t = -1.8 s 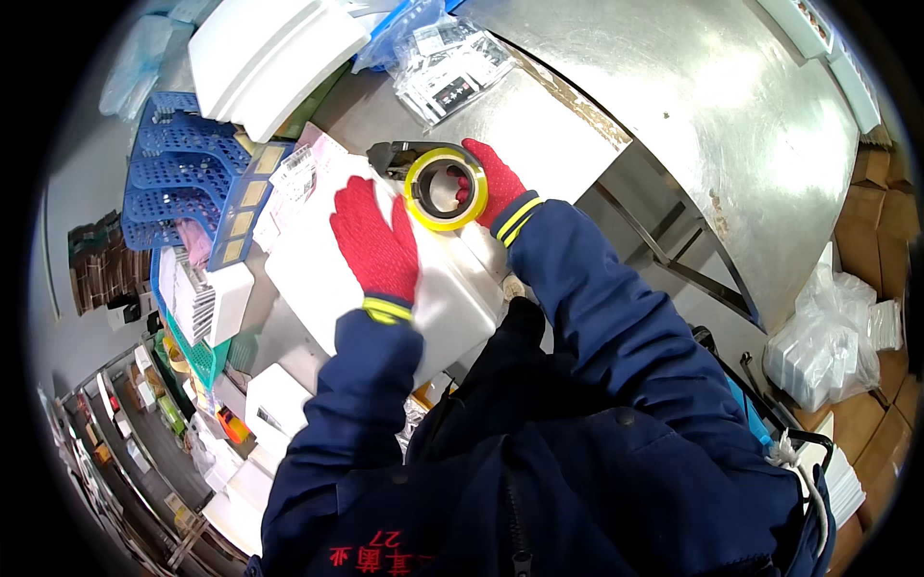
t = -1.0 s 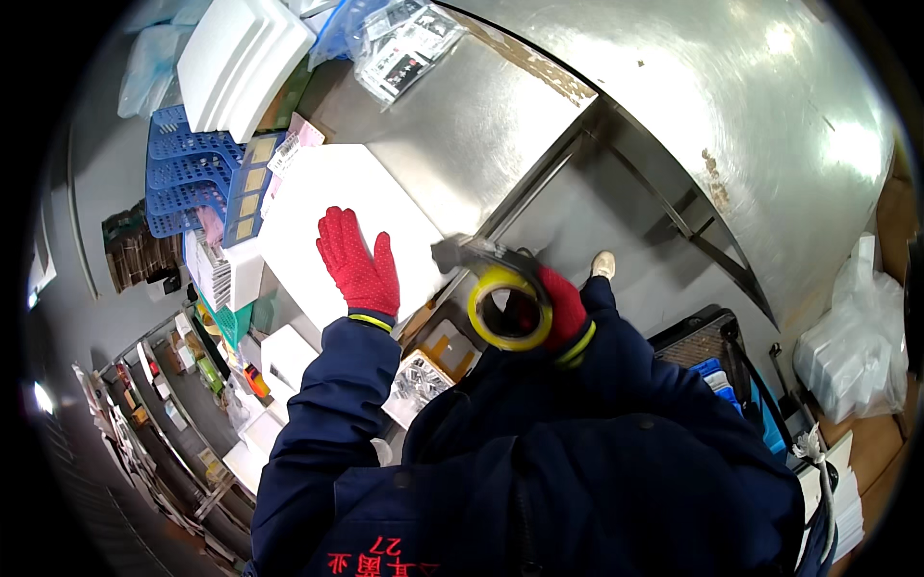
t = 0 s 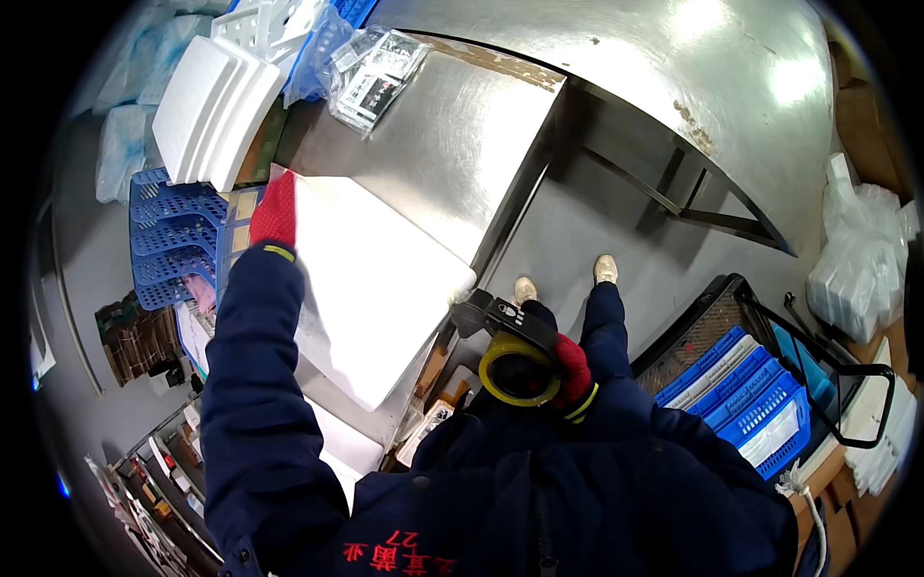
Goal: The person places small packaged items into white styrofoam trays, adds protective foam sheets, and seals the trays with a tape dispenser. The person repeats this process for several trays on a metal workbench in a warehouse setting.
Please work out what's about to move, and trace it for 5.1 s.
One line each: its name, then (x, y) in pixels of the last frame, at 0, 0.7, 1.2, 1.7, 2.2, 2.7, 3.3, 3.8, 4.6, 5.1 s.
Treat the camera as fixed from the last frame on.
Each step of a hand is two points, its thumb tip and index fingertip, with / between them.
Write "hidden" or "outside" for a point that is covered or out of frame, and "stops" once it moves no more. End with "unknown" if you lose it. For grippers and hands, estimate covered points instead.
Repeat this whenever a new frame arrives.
black and yellow tape dispenser: (514, 355) (386, 160) (405, 172) (542, 301) (505, 321) (458, 243) (373, 172) (386, 170) (551, 319) (533, 338)
closed white styrofoam box: (372, 286) (354, 270) (369, 259) (386, 259) (372, 265) (353, 295) (368, 268) (375, 262) (388, 257) (383, 280)
left hand: (284, 183)/(291, 182) (364, 206)/(322, 200) (372, 208)/(349, 191) (376, 203)/(359, 182) (347, 164)/(353, 167) (285, 265)/(290, 268) (354, 203)/(323, 201) (372, 226)/(344, 218) (391, 211)/(392, 183) (314, 158)/(319, 157)
right hand: (558, 345)/(529, 334) (402, 164)/(395, 118) (428, 164)/(417, 140) (570, 299)/(534, 294) (540, 309)/(520, 307) (470, 251)/(477, 224) (387, 139)/(378, 133) (403, 162)/(394, 137) (567, 313)/(553, 314) (576, 334)/(548, 323)

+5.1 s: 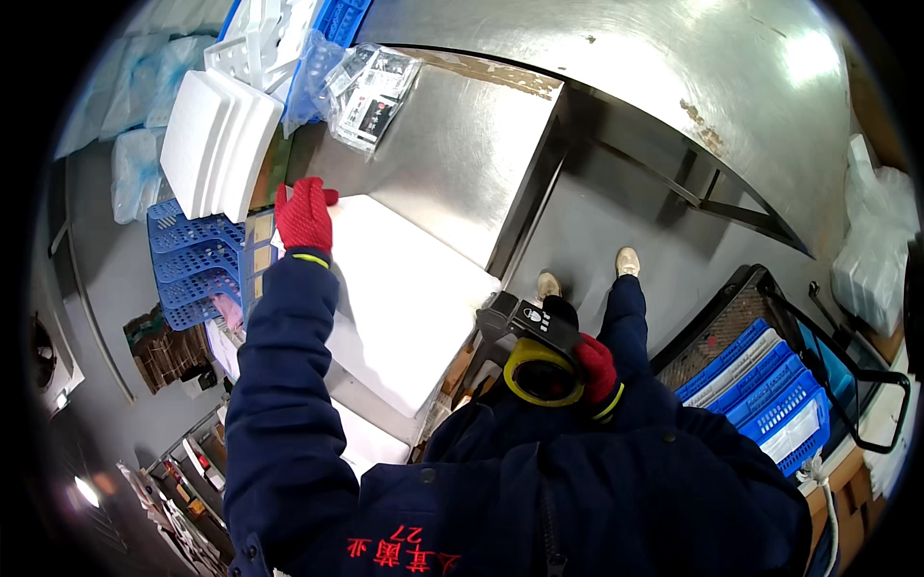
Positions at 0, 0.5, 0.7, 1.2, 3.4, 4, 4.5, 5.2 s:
black and yellow tape dispenser: (537, 358) (486, 263) (420, 177) (539, 298) (505, 96) stops
closed white styrofoam box: (397, 299) (398, 306) (376, 268) (405, 262) (365, 297) (301, 557) (337, 574) (328, 554)
left hand: (318, 188)/(323, 185) (300, 284)/(303, 286) (344, 216)/(319, 212) (355, 171)/(340, 148) (382, 304)/(386, 288) (342, 547)/(330, 540) (375, 556)/(380, 560) (366, 518)/(375, 547)
right hand: (583, 348)/(557, 335) (510, 280)/(511, 247) (444, 185)/(436, 138) (558, 295)/(552, 279) (417, 188)/(409, 213) (263, 474)/(274, 470) (274, 528)/(268, 520) (273, 511)/(272, 501)

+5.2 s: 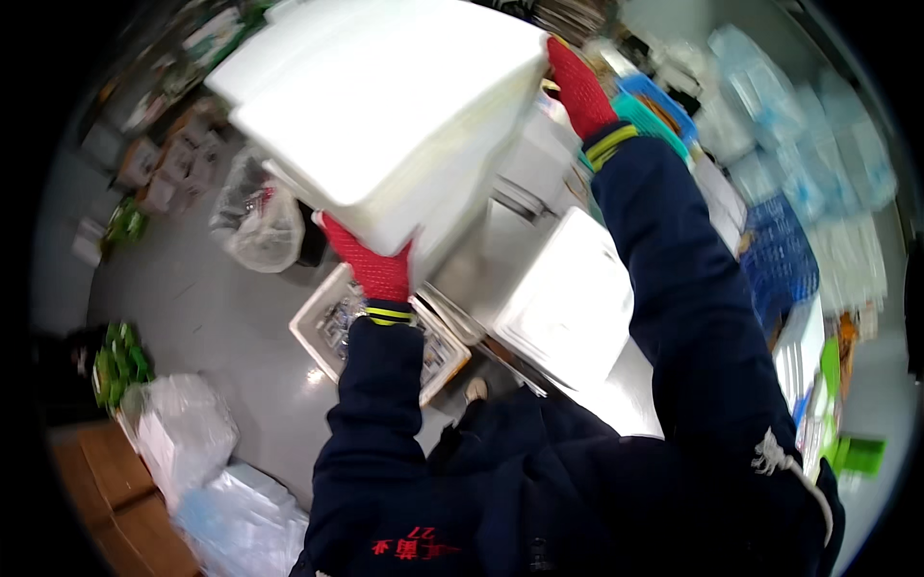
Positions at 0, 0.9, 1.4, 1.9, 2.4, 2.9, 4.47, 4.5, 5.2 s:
closed white styrofoam box: (390, 108) (453, 112) stops
white styrofoam box with liner: (566, 303) (585, 347) (688, 431) stops
clear bag of condiment sachets: hidden (611, 299) (611, 299) (656, 342) (689, 377) (713, 405) (734, 404) stops
left hand: (415, 232)/(323, 214) (571, 291)/(585, 308) (689, 390)/(679, 382) (710, 435)/(724, 414) (700, 456)/(712, 435) (714, 403)/(719, 376) (731, 395)/(729, 385) (732, 394)/(730, 385) (726, 395)/(725, 375)
right hand: (546, 49)/(536, 49) (618, 361)/(601, 355) (701, 449)/(693, 440) (718, 409)/(722, 398) (710, 404)/(720, 386) (719, 413)/(722, 411) (719, 437)/(729, 428) (725, 434)/(739, 427) (736, 421)/(747, 414)

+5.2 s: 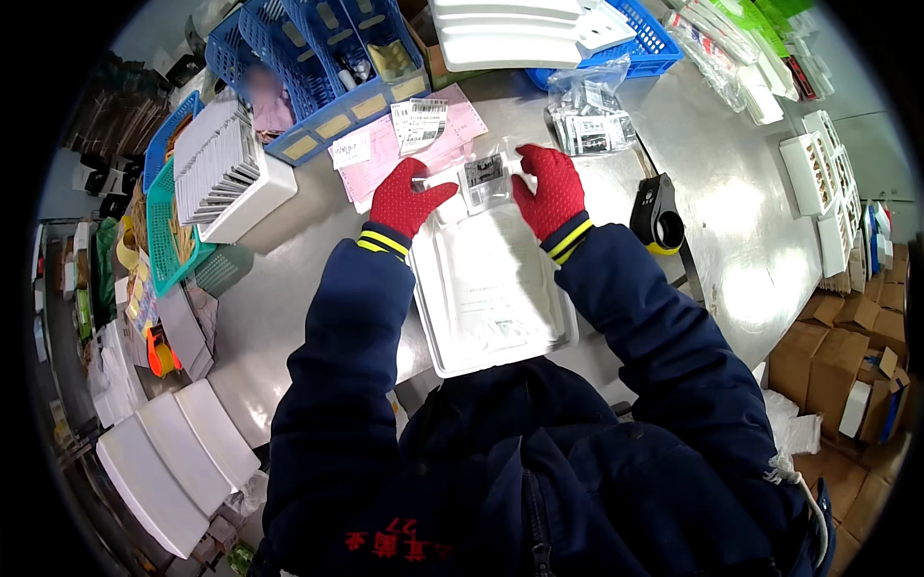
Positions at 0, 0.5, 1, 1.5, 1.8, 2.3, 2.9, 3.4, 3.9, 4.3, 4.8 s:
clear bag of condiment sachets: (475, 182) (472, 181) (480, 214) (489, 204) (481, 208) (494, 208) (480, 218) stops
white styrofoam lid: (504, 6) (504, 6) (504, 6) (504, 6) (504, 6) (504, 6) (504, 6) outside outside (737, 83) (781, 79)
left hand: (453, 190)/(427, 175) (450, 217)/(448, 194) (491, 255)/(462, 202) (456, 236)/(479, 205) (508, 259)/(500, 212) (480, 240)/(481, 206) (481, 261)/(478, 228) (448, 83)/(413, 48) (544, 14)/outside (458, 133)/(441, 113) (365, 201)/(359, 179)
right hand: (517, 181)/(515, 156) (521, 200)/(526, 175) (515, 188)/(525, 169) (534, 202)/(536, 195) (518, 228)/(519, 197) (548, 229)/(547, 205) (555, 50)/(589, 22) (545, 10)/(575, 7) outside (745, 139)/(741, 115) (773, 154)/(795, 141)

